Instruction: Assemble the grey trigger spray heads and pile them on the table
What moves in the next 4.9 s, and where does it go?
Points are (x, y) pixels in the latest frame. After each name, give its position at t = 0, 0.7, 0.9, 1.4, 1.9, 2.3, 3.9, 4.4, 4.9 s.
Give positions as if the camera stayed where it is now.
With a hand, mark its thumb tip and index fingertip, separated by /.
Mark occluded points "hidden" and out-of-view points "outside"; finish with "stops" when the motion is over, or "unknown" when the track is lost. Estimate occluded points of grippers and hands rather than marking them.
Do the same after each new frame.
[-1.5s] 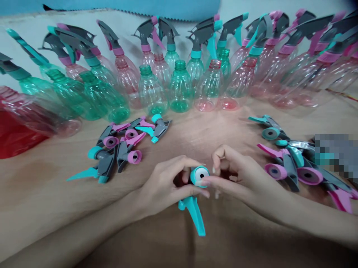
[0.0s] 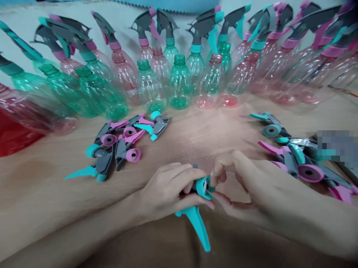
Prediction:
grey spray head with teal trigger: (194, 197) (194, 197) (194, 196) (192, 186) (206, 186) (206, 172) (279, 148) stops
grey spray head with pink trigger: (124, 151) (124, 151) (124, 151) (124, 151) (124, 151) (124, 151) hidden (135, 176) (227, 175)
white ring gasket: (205, 186) (202, 179) (201, 177) (200, 173) (218, 177) hidden hidden hidden hidden
left hand: (219, 207)/(206, 182) (218, 208)/(206, 182) (217, 208)/(205, 183) (209, 189)/(201, 167) (215, 195)/(201, 167) (206, 171)/(205, 164) (142, 171)/(146, 164) (149, 174)/(149, 166) (239, 184)/(233, 164)
right hand: (219, 197)/(219, 184) (220, 188)/(212, 178) (219, 187)/(212, 185) (210, 185)/(217, 171) (219, 195)/(215, 177) (211, 189)/(209, 174) (246, 187)/(239, 172) (223, 219)/(222, 209) (247, 174)/(245, 171)

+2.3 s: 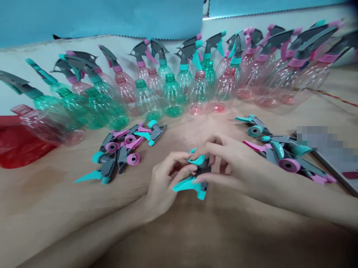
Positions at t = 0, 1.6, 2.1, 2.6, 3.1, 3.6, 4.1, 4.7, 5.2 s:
grey spray head with teal trigger: (200, 173) (262, 147) stops
grey spray head with pink trigger: (126, 156) hidden (127, 181) (206, 171) (210, 161) (213, 161) (210, 161) (204, 159) (202, 156)
left hand: (193, 169)/(193, 163) (141, 173)/(144, 167) (147, 176)/(147, 169) (221, 177)/(215, 161) (210, 170)/(213, 156) (208, 170)/(216, 153) (207, 171)/(217, 154) (204, 171)/(213, 152) (203, 168)/(210, 153)
right hand: (197, 182)/(195, 170) (230, 181)/(225, 169) (209, 209)/(211, 202) (223, 167)/(225, 166) unknown

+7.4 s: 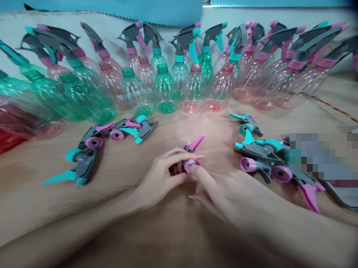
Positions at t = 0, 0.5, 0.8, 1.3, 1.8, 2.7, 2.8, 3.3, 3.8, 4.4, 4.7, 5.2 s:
grey spray head with pink trigger: (190, 162) (190, 161) (192, 163) (194, 165) (196, 168) (193, 165) (193, 166) (190, 163) (188, 165) (187, 167) (190, 169) (192, 167)
white ring gasket: hidden hidden (193, 167) (194, 169) (196, 173) (193, 170) (194, 171) (191, 167) (190, 169) (194, 171) (197, 172) (202, 175)
left hand: (195, 172)/(202, 160) (194, 173)/(201, 158) (195, 174)/(203, 161) (197, 176)/(203, 166) (196, 177)/(203, 173) (192, 175)/(205, 163) (192, 175)/(205, 163) (187, 172)/(200, 160) (185, 174)/(194, 165) (193, 178)/(198, 169) (194, 182)/(202, 175) (196, 179)/(200, 168)
right hand: (202, 188)/(192, 168) (203, 190)/(195, 166) (205, 186)/(195, 166) (202, 179)/(193, 166) (200, 176)/(197, 176) (199, 178)/(191, 164) (199, 177)/(193, 164) (196, 178)/(195, 162) (192, 180)/(194, 168) (197, 183)/(193, 171) (202, 185)/(197, 185) (210, 180)/(220, 189)

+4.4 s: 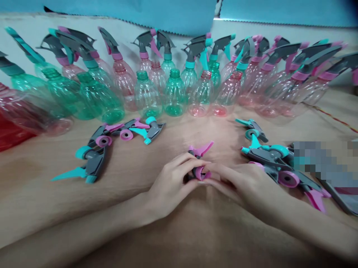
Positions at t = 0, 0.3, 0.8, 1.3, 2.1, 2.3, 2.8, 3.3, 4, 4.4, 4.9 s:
grey spray head with pink trigger: (197, 168) (200, 170) (202, 169) (203, 169) (199, 173) (200, 174) (197, 175) (198, 173) (240, 134) stops
white ring gasket: (206, 172) (210, 173) (217, 175) (205, 172) (205, 175) (206, 176) hidden hidden hidden hidden hidden
left hand: (203, 179)/(209, 170) (204, 184)/(212, 176) (206, 180)/(211, 169) (210, 184)/(213, 168) (208, 185)/(211, 168) (208, 186)/(211, 171) (203, 182)/(210, 172) (201, 181)/(209, 176) (248, 148)/(259, 128) (206, 159)/(209, 157) (151, 148)/(148, 133)
right hand: (209, 184)/(203, 172) (214, 186)/(208, 186) (227, 179)/(235, 189) (222, 179)/(214, 180) (218, 181)/(213, 169) (216, 183)/(211, 165) (215, 177)/(207, 166) (210, 177)/(205, 167) (218, 216)/(234, 219) (211, 215)/(221, 215) (195, 188)/(201, 179)

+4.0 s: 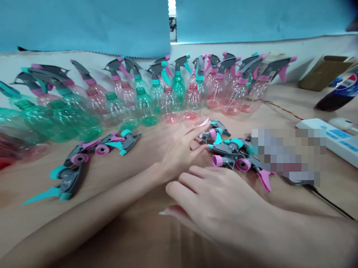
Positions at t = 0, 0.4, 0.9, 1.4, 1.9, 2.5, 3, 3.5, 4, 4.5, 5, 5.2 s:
grey spray head with teal trigger: (128, 141) (128, 141) (128, 141) (155, 175) (155, 175) (163, 179) (169, 180) (172, 196) (167, 170) (170, 168) (166, 170) (165, 170)
grey spray head with pink trigger: (105, 144) (105, 144) (105, 144) (105, 144) (108, 149) (125, 168) (142, 167) (120, 161) stops
white ring gasket: hidden hidden hidden hidden hidden hidden hidden hidden (168, 157) (171, 162) (167, 166) (166, 166)
left hand: (205, 146)/(209, 128) (173, 162)/(177, 159) (124, 160)/(122, 147) (142, 197)/(145, 187) (110, 156)/(106, 139) (130, 193)/(135, 166) (152, 185)/(153, 163) (180, 190)/(187, 174) (171, 166)/(171, 159) (174, 170)/(173, 157) (173, 171)/(166, 162) (172, 171)/(165, 161)
right hand: (171, 207)/(181, 206) (173, 209)/(180, 207) (163, 189)/(172, 180) (157, 175)/(166, 154) (153, 192)/(153, 171) (165, 192)/(161, 180) (177, 187)/(169, 183) (185, 194)/(181, 195) (184, 173)/(176, 166) (174, 160)/(175, 163) (173, 170)/(176, 177) (171, 172)/(174, 176)

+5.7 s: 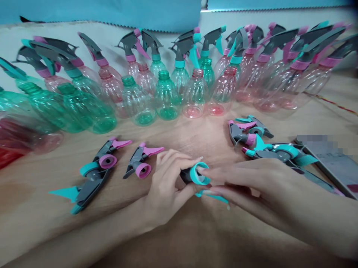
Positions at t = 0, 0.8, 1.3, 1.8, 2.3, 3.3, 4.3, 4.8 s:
grey spray head with teal trigger: (196, 176) (208, 197) (198, 179) (200, 178) (201, 181) (197, 176) (198, 176) (201, 181)
white ring gasket: (200, 175) (206, 191) (200, 177) (200, 175) (201, 180) (203, 176) (202, 176) (206, 184)
left hand: (207, 181)/(204, 166) (209, 192)/(210, 177) (207, 182)/(206, 164) (203, 179)/(206, 161) (202, 183)/(208, 164) (204, 182)/(204, 170) (205, 179)/(205, 172) (211, 191)/(209, 179)
right hand: (216, 193)/(209, 204) (210, 213)/(203, 206) (214, 201)/(203, 183) (215, 188)/(207, 178) unknown

